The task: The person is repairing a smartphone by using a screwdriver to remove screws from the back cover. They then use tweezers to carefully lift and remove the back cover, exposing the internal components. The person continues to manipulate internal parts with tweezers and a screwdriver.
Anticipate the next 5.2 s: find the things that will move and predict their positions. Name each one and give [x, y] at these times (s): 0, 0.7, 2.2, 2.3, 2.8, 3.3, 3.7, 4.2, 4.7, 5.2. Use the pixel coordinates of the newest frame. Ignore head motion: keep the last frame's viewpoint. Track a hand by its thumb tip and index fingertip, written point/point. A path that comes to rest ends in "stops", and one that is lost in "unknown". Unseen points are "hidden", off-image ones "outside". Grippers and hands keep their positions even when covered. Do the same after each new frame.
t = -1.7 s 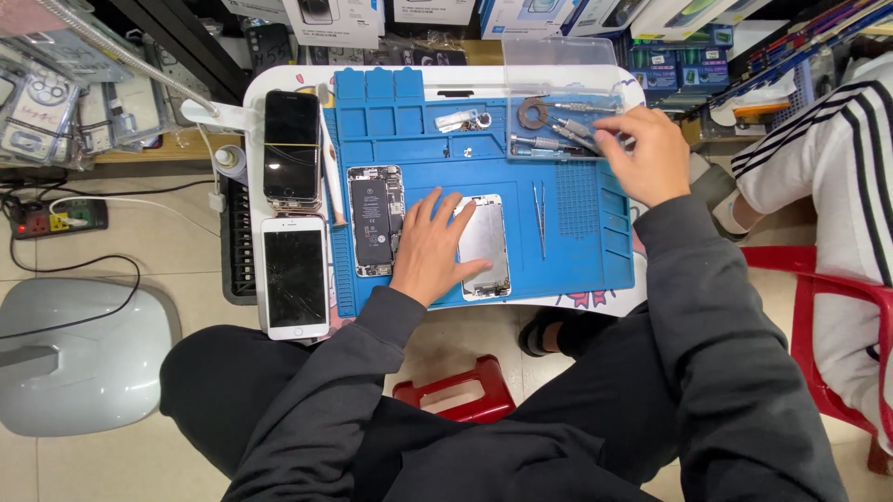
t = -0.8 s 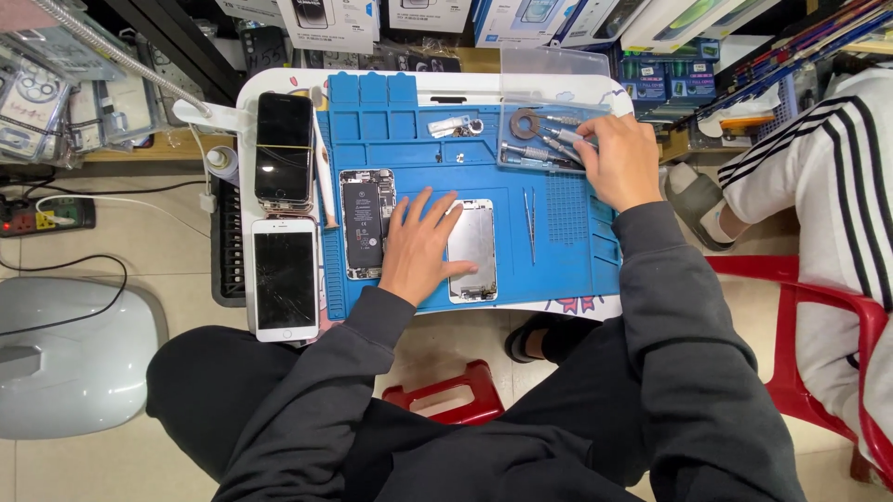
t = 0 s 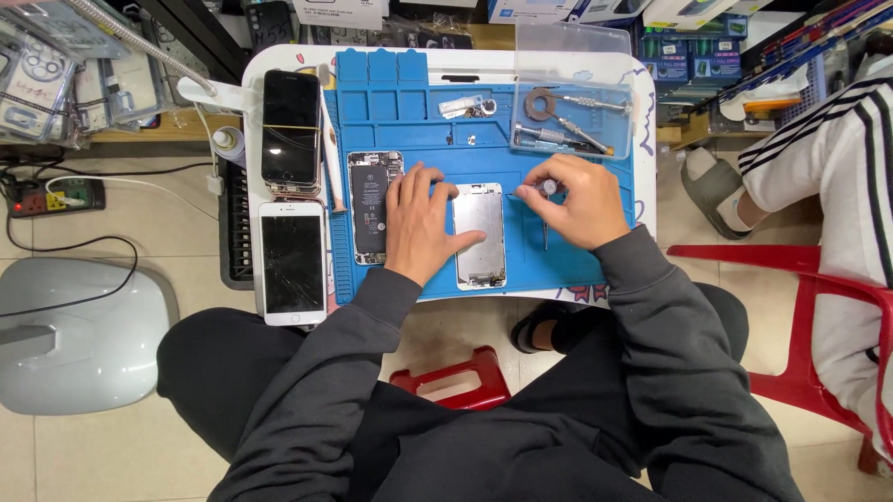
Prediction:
silver precision screwdriver: [539, 188] [515, 174] [499, 182] [496, 184] [494, 184] [490, 190] [492, 190] [493, 190] [506, 182] [512, 180]
left hand: [482, 236]/[452, 198] [478, 236]/[448, 201] [481, 234]/[471, 200] [481, 234]/[471, 200] [480, 235]/[472, 197] stops
right hand: [526, 184]/[527, 185] [496, 177]/[499, 178] [486, 181]/[492, 160] [487, 183]/[493, 167] [488, 179]/[495, 173] [500, 178]/[495, 165] [504, 177]/[499, 168] [500, 181]/[497, 169] [499, 181]/[504, 159] [502, 178]/[509, 158]

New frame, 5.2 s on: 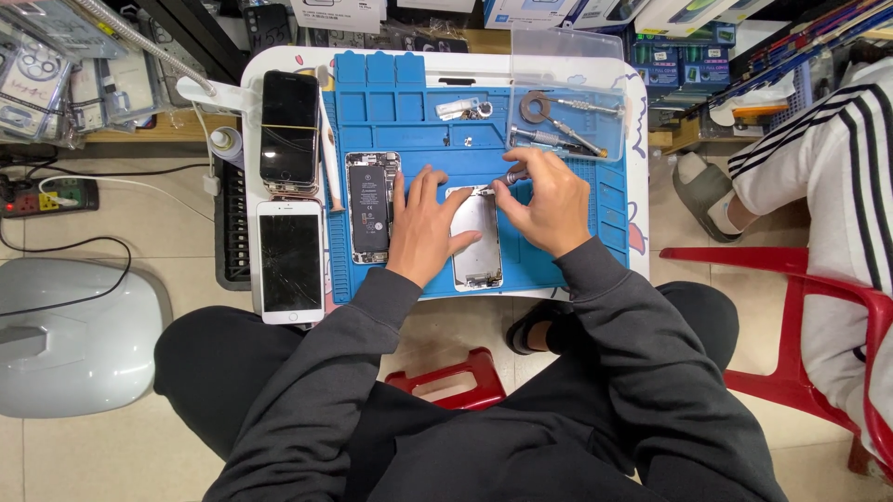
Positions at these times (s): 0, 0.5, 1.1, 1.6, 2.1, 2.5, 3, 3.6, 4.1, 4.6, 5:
silver precision screwdriver: [508, 180] [594, 117] [573, 130] stops
metal tweezers: hidden [538, 212] [538, 212] [534, 207] [523, 206] [556, 182] [527, 196] [517, 202] [515, 202] [531, 197] [530, 197]
left hand: [479, 233]/[464, 194] [478, 235]/[466, 196] [479, 234]/[466, 195] [478, 233]/[465, 195] [478, 233]/[466, 195] [479, 234]/[466, 195] [478, 234]/[466, 195] [480, 234]/[466, 195] [480, 233]/[466, 194] [474, 217]/[470, 199] [471, 210]/[471, 209]
right hand: [498, 179]/[505, 158] [586, 115]/[591, 110] [584, 131]/[583, 126] [528, 199]/[534, 180] [544, 188]/[525, 185] [531, 182]/[527, 175] [501, 192]/[495, 195] [492, 196]/[488, 195] [493, 195]/[487, 196] [499, 195]/[489, 201] [496, 197]/[488, 204]

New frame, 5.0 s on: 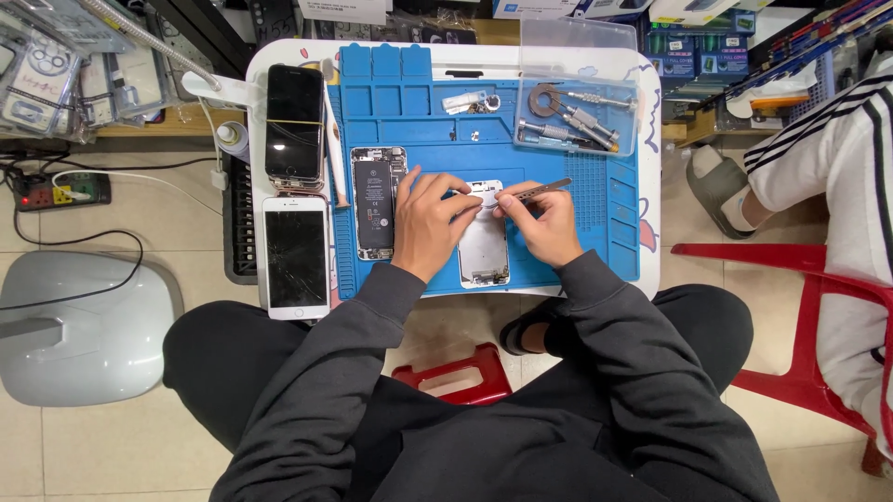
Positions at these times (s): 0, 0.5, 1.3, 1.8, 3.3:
metal tweezers: [537, 191] [551, 187] [551, 247] [548, 250] [659, 244]
left hand: [477, 205]/[477, 204] [484, 209]/[486, 209] [485, 219]/[489, 215] [489, 223]/[493, 218] [472, 206]/[471, 189]
right hand: [502, 192]/[494, 199] [518, 192]/[510, 198] [511, 229]/[510, 231] [509, 230]/[507, 235] [626, 231]/[634, 223]

